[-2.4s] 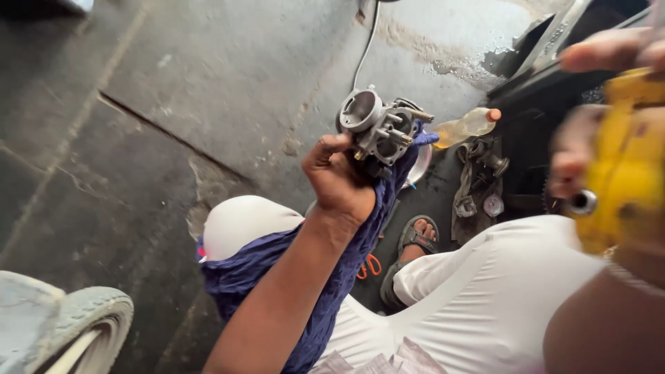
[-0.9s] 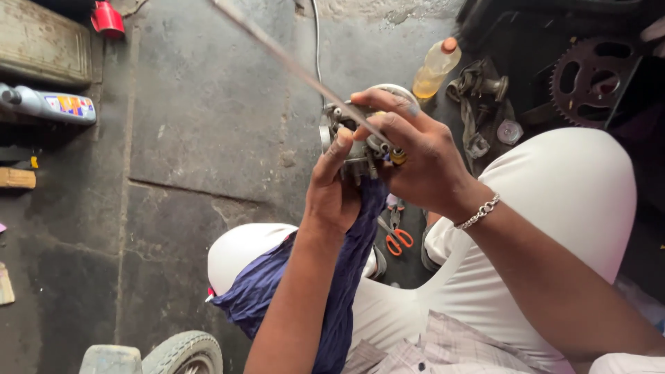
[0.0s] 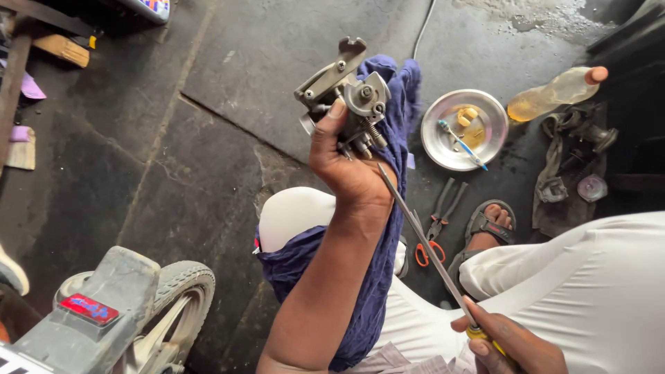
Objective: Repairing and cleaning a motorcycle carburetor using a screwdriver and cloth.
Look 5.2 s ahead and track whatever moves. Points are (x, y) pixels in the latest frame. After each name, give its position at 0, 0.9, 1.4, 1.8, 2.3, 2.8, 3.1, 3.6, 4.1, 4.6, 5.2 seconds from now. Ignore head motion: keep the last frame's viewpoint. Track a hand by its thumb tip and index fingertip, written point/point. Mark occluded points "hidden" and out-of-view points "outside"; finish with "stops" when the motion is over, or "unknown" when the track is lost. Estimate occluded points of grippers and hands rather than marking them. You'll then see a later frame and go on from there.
metal carburetor: (345, 99) (357, 97) (374, 96) (380, 95) (390, 94) (377, 89) (378, 94) (372, 95) (368, 96) (366, 97) (361, 97)
long yellow-handled screwdriver: (451, 287) (447, 275) (487, 306) (487, 309) (487, 297) (512, 302) (477, 288) (450, 285) (449, 283) (446, 280) (432, 289)
dark blue cloth: (369, 234) (382, 233) (392, 225) (396, 226) stops
left hand: (335, 104)/(345, 81) (343, 98)/(357, 76) (352, 100)/(371, 88) (356, 102)/(373, 89) (366, 102)/(379, 89) (349, 94)/(369, 86) (349, 100)/(367, 96) (347, 103)/(363, 92) (346, 105)/(365, 93) (345, 107)/(362, 95) (340, 110)/(359, 100)
right hand: (476, 337)/(470, 303) (485, 332)/(465, 296) (544, 349)/(509, 341) (541, 352)/(509, 342) (521, 359)/(518, 315) (543, 370)/(538, 322) (525, 353)/(498, 320) (492, 347)/(473, 315) (486, 346)/(472, 311) (473, 342)/(468, 306) (465, 348)/(448, 337)

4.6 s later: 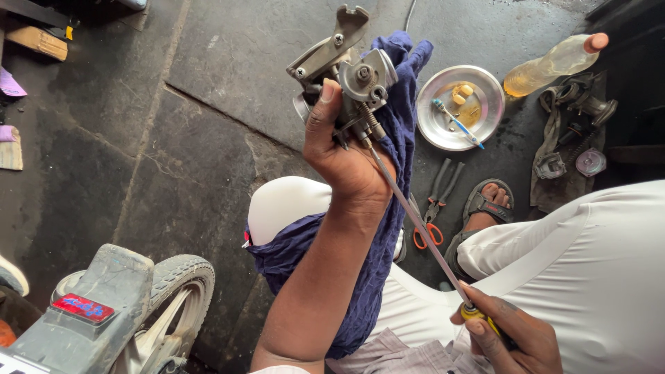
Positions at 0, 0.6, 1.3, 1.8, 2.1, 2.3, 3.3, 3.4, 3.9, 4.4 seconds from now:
metal carburetor: (345, 77) (339, 77) (322, 80) (335, 77) (335, 77) (336, 76) (332, 77) (332, 76) (330, 74) (327, 80)
long yellow-handled screwdriver: (443, 263) (429, 272) (450, 262) (445, 250) (444, 248) (444, 246) (446, 240) (445, 240) (442, 243) (439, 252)
left hand: (324, 89)/(341, 75) (318, 93)/(337, 80) (298, 91)/(317, 69) (315, 92)/(329, 73) (317, 93)/(333, 71) (318, 92)/(337, 70) (315, 92)/(328, 67) (316, 92)/(331, 68) (316, 91)/(333, 72) (310, 94)/(325, 68)
right hand: (471, 323)/(466, 287) (463, 330)/(447, 319) (499, 315)/(471, 300) (465, 308)/(468, 271) (464, 305)/(469, 269) (463, 305)/(471, 268) (467, 295)/(481, 270) (467, 295)/(481, 270) (475, 302)/(476, 281) (471, 313)/(477, 288)

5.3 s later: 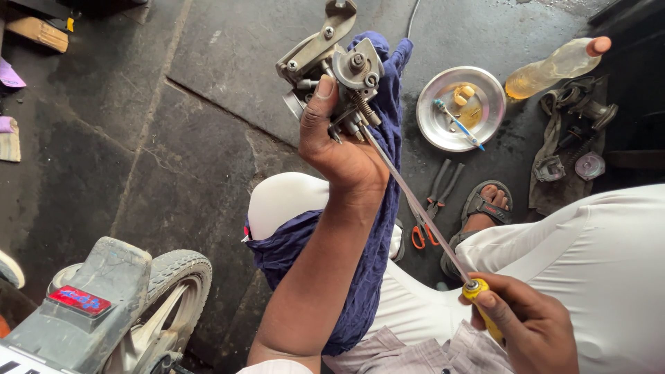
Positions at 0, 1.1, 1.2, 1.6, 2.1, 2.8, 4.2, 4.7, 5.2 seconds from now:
metal carburetor: (335, 71) (335, 75) (335, 75) (336, 74) (337, 71) (341, 70) (351, 71) (338, 76) (364, 62)
long yellow-handled screwdriver: (442, 241) (445, 247) (445, 247) (441, 244) (443, 242) (442, 240) (440, 241) (462, 238) (641, 127)
left hand: (321, 85)/(335, 62) (316, 85)/(334, 63) (314, 86)/(333, 63) (316, 86)/(334, 60) (323, 83)/(338, 58) (330, 80)/(339, 57) (344, 80)/(362, 74) (315, 78)/(342, 53) (328, 68)/(359, 45)
right hand: (481, 298)/(473, 282) (471, 304)/(482, 277) (468, 304)/(483, 278) (462, 302)/(479, 278) (463, 302)/(478, 277) (463, 301)/(473, 272) (465, 302)/(474, 276) (496, 298)/(506, 271) (550, 209)/(581, 188)

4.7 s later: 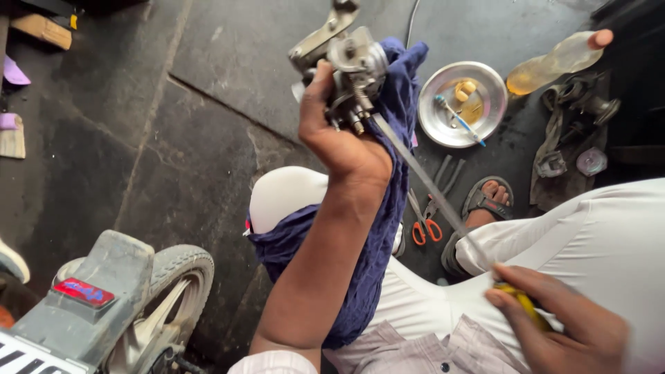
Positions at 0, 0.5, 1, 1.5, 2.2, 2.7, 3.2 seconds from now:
metal carburetor: (341, 66) (368, 52) (380, 70) (401, 62) (401, 46) (418, 37) (436, 46)
long yellow-handled screwdriver: (463, 233) (650, 122) (527, 80) (619, 77) hidden hidden hidden
dark blue cloth: (386, 210) (377, 211) (412, 188) (406, 208) (432, 169) (425, 151) (429, 211)
left hand: (317, 68)/(345, 43) (331, 58)/(363, 35) (327, 60)/(385, 20) (348, 58)/(394, 56) (385, 22)/(406, 21) (388, 12)/(427, 19) (383, 31)/(444, 30)
right hand: (496, 293)/(507, 267) (554, 205)/(585, 184) (477, 122)/(473, 119) (570, 78)/(571, 69) (525, 229)/(527, 223) (545, 174)/(556, 146) (480, 158)/(502, 93)

